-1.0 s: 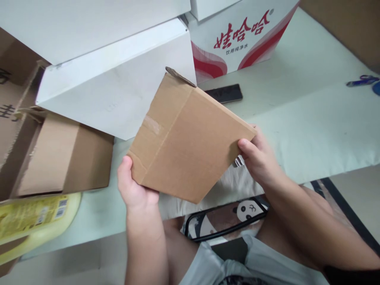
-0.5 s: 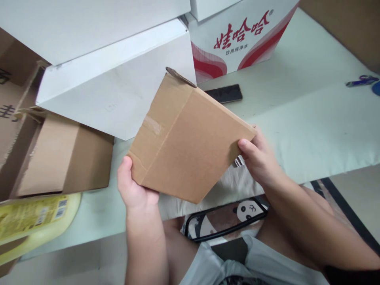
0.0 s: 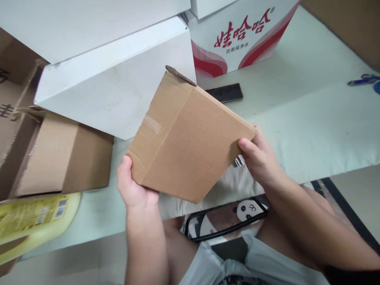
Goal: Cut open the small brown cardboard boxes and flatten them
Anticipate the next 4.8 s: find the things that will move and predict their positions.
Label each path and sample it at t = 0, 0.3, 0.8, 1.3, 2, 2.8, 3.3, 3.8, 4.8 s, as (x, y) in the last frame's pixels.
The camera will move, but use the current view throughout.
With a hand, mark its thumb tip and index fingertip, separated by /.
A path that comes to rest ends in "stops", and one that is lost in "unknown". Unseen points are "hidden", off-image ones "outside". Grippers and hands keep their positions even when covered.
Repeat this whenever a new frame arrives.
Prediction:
small brown cardboard box: (185, 139) (185, 138) (186, 137) (185, 138) (182, 135) (146, 115) (144, 120) (141, 125) (138, 133)
white utility knife: (239, 162) (239, 160) (240, 159) (239, 160) (238, 159) (233, 142) (240, 143) (219, 149) (208, 153)
left hand: (124, 153)/(142, 146) (124, 153)/(143, 146) (124, 152)/(145, 146) (123, 153)/(143, 147) (123, 154)/(139, 145) (112, 157)/(128, 148) unknown
right hand: (239, 138)/(241, 136) (239, 137)/(240, 135) (240, 136)/(241, 136) (238, 137)/(240, 134) (239, 137)/(241, 128) (234, 145)/(227, 149) (233, 160)/(236, 167) (224, 159)/(220, 172) (214, 164)/(212, 171)

